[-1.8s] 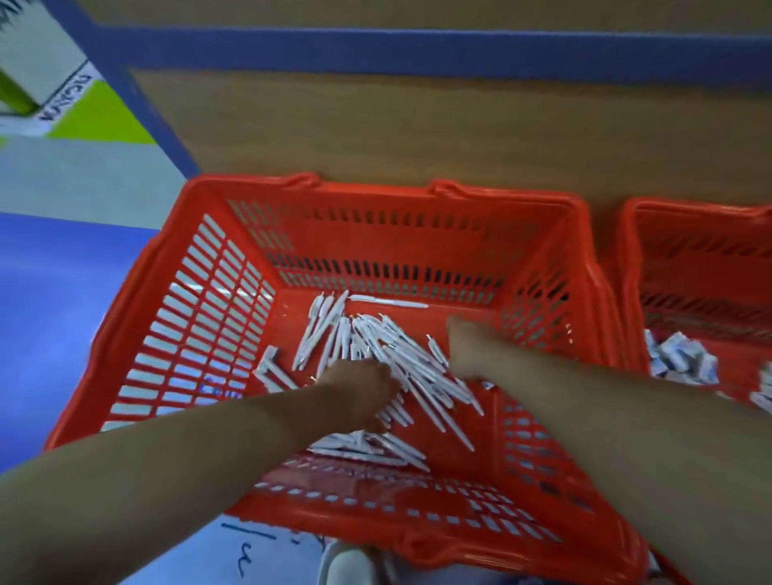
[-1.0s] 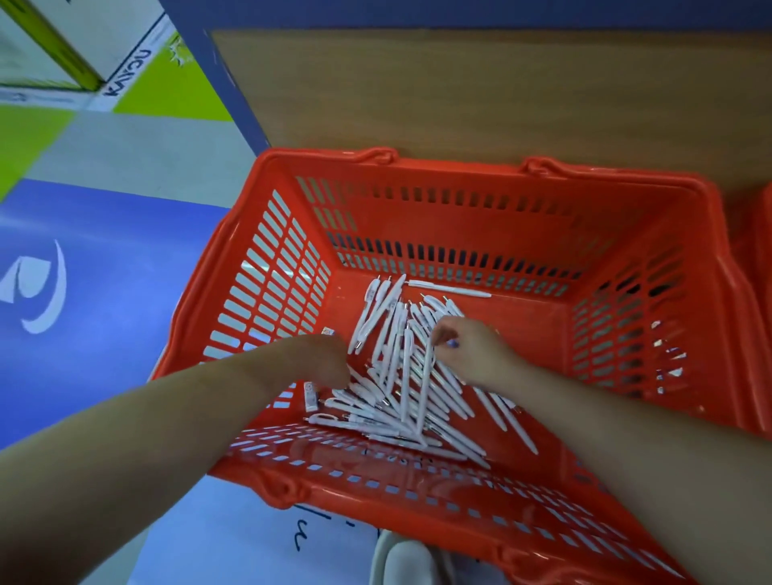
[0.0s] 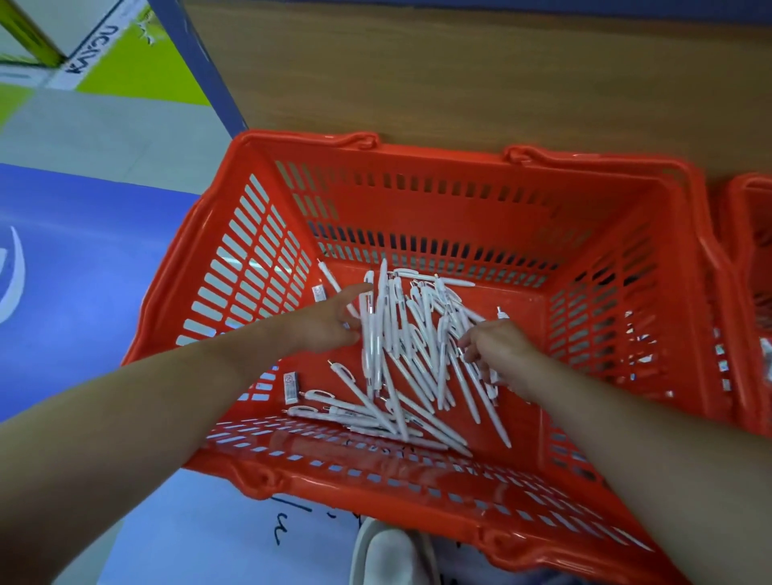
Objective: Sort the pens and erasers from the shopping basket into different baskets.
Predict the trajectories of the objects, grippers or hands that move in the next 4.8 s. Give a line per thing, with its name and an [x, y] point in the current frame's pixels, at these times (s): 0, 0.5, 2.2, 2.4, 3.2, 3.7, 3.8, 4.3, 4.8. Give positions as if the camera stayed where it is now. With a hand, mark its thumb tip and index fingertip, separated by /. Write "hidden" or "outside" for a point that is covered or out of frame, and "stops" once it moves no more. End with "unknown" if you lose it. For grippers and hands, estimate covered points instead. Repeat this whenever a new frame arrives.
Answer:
small white eraser: [318, 293] [318, 293] outside outside hidden hidden hidden hidden hidden
small white eraser: [291, 387] hidden outside outside hidden hidden hidden hidden hidden
handful of blue-white erasers: [438, 358] [440, 372] hidden outside hidden hidden hidden hidden hidden
left hand: [357, 335]/[374, 286] [289, 398]/[300, 373] outside outside [467, 289]/[489, 293] [402, 359]/[436, 315] [383, 343]/[412, 305] [368, 424]/[412, 366] [364, 309]/[368, 295]
right hand: [474, 348]/[459, 349] [428, 359]/[406, 349] unknown

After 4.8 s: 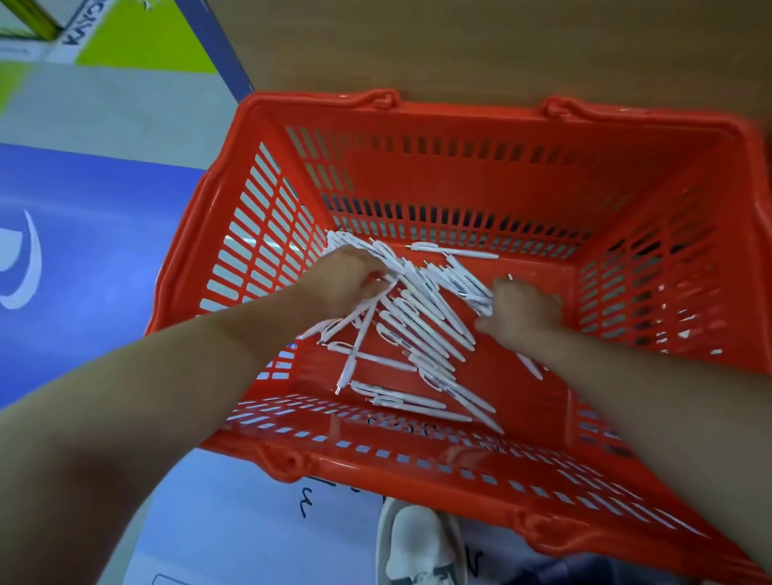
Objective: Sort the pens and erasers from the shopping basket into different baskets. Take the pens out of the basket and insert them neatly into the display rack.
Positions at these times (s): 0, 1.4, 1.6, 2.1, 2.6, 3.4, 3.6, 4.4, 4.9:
bunch of white pens: [485, 305] [484, 257] [484, 241] [524, 172] hidden hidden hidden hidden hidden
white click pen: hidden [411, 233] [431, 229] [319, 111] hidden hidden hidden hidden hidden
left hand: [384, 285]/[386, 271] [412, 250]/[423, 229] [438, 243]/[453, 213] [284, 105]/[242, 54] unknown
right hand: [479, 318]/[498, 293] [444, 231]/[431, 264] [439, 250]/[428, 256] [428, 203]/[429, 226] unknown

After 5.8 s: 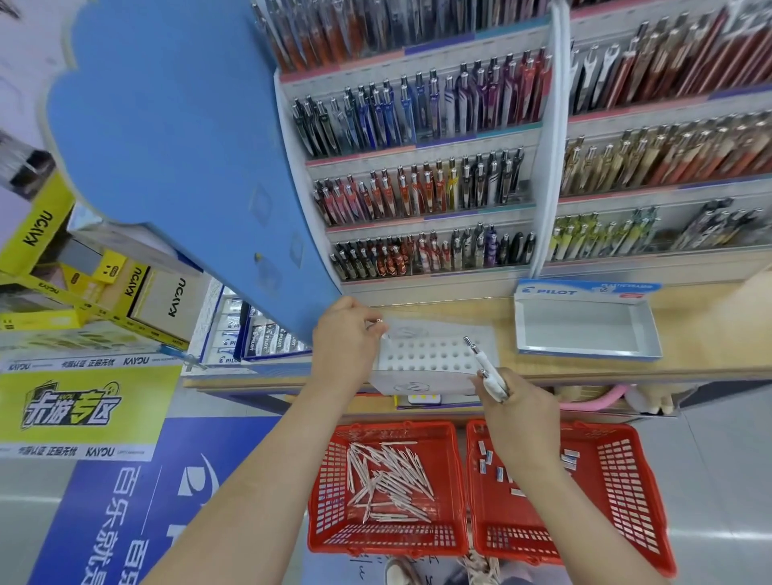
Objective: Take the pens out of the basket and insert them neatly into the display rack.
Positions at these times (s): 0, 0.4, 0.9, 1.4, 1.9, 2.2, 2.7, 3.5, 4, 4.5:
bunch of white pens: [486, 369] [516, 354] [443, 453] [453, 434] [537, 360] [536, 354] [528, 347] [502, 337] [527, 331] [512, 316]
white click pen: hidden hidden [391, 410] [306, 410] [378, 333] [385, 327] [392, 327] hidden hidden hidden
white click pen: hidden hidden hidden hidden hidden hidden [497, 298] [436, 284] [377, 272] [403, 291]
left hand: [383, 316]/[380, 312] [383, 312]/[375, 303] [376, 365]/[388, 359] [270, 355]/[261, 357] [370, 301]/[369, 302] [379, 299]/[377, 301] [394, 310]/[390, 308] [410, 307]/[413, 300] [362, 290]/[364, 288] [397, 295]/[396, 297]
right hand: [477, 383]/[484, 396] [494, 375]/[493, 385] [387, 446]/[395, 410] [421, 416]/[408, 413] [519, 350]/[502, 349] [518, 345]/[498, 339] [499, 344]/[485, 336] [460, 346]/[447, 334] [511, 296]/[491, 287] [506, 316]/[485, 310]

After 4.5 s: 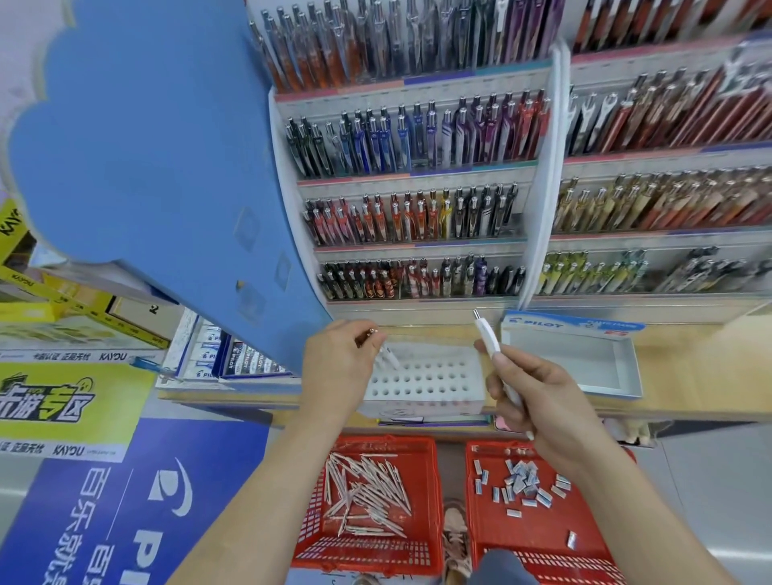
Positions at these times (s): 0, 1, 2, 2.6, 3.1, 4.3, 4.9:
clear perforated pen holder: [425, 380] [425, 380] [413, 377] [417, 377] [430, 357] hidden hidden
bunch of white pens: [497, 356] [455, 353] [349, 365] [355, 356] hidden hidden hidden
white click pen: [385, 351] [376, 322] stops
left hand: [382, 326]/[381, 326] [390, 318]/[392, 314] [342, 348]/[340, 359] [361, 357]/[353, 355] [378, 326]/[371, 310] [293, 569]/[300, 568] [344, 505]/[339, 499]
right hand: [491, 356]/[470, 347] [476, 374]/[459, 373] [476, 371]/[480, 373] [483, 381]/[476, 398] [488, 369]/[482, 367] [356, 512]/[351, 504] [396, 492]/[404, 480]

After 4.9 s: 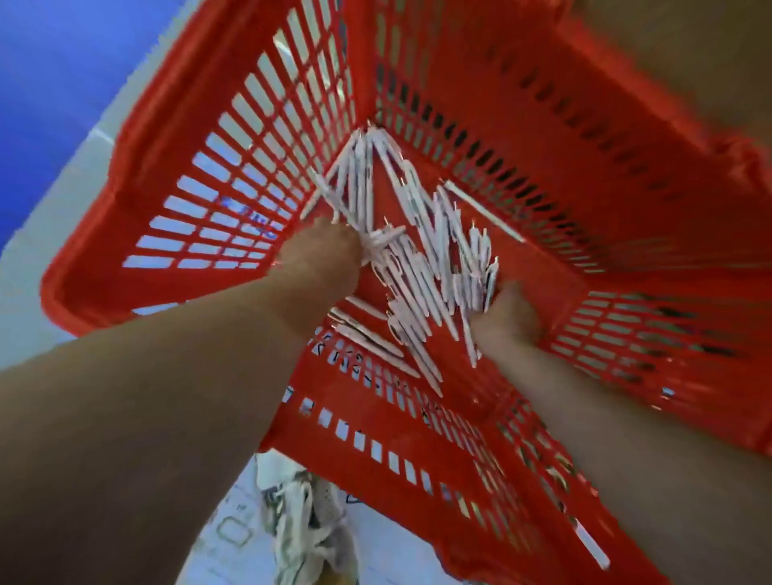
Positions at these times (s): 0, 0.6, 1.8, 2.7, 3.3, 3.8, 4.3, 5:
bunch of white pens: [480, 296] [530, 268] hidden hidden hidden hidden hidden hidden
left hand: [347, 258]/[338, 239] [468, 312]/[470, 347] unknown
right hand: [469, 308]/[496, 298] [485, 269]/[484, 307] unknown

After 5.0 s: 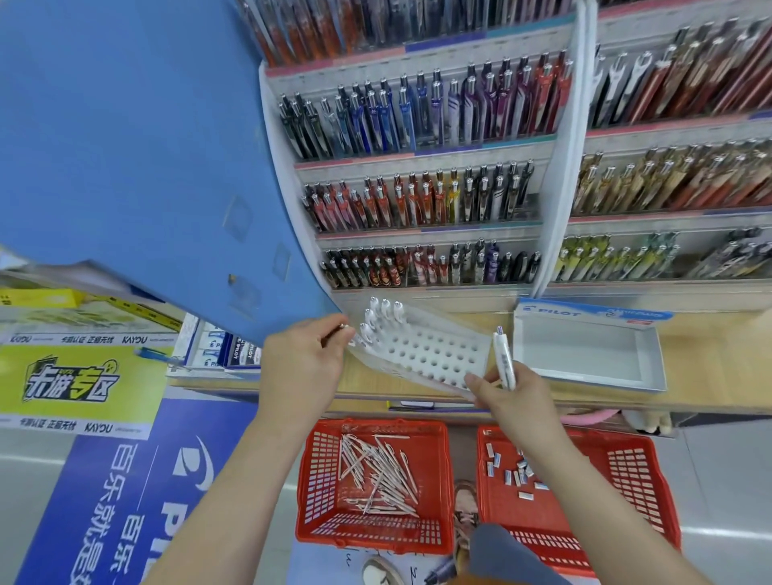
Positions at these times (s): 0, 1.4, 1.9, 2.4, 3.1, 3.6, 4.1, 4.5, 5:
bunch of white pens: [503, 359] [456, 361] [506, 319] [468, 317] [499, 340] [475, 334] [430, 333] [359, 319] [368, 320]
white click pen: hidden [429, 347] [463, 319] [424, 333] [374, 311] [380, 312] hidden hidden hidden
left hand: [349, 325]/[349, 319] [426, 323]/[432, 320] [433, 369]/[434, 365] [413, 321]/[411, 311] [374, 304]/[376, 306] [380, 307]/[377, 302] [405, 310]/[409, 305] [353, 297]/[356, 299] [367, 300]/[363, 307]
right hand: [467, 374]/[487, 391] [429, 364]/[415, 377] [459, 322]/[447, 314] [420, 351]/[433, 340] [494, 331]/[477, 331] [480, 339]/[460, 333] [448, 350]/[443, 343] [479, 348]/[493, 332] [472, 351]/[484, 339]

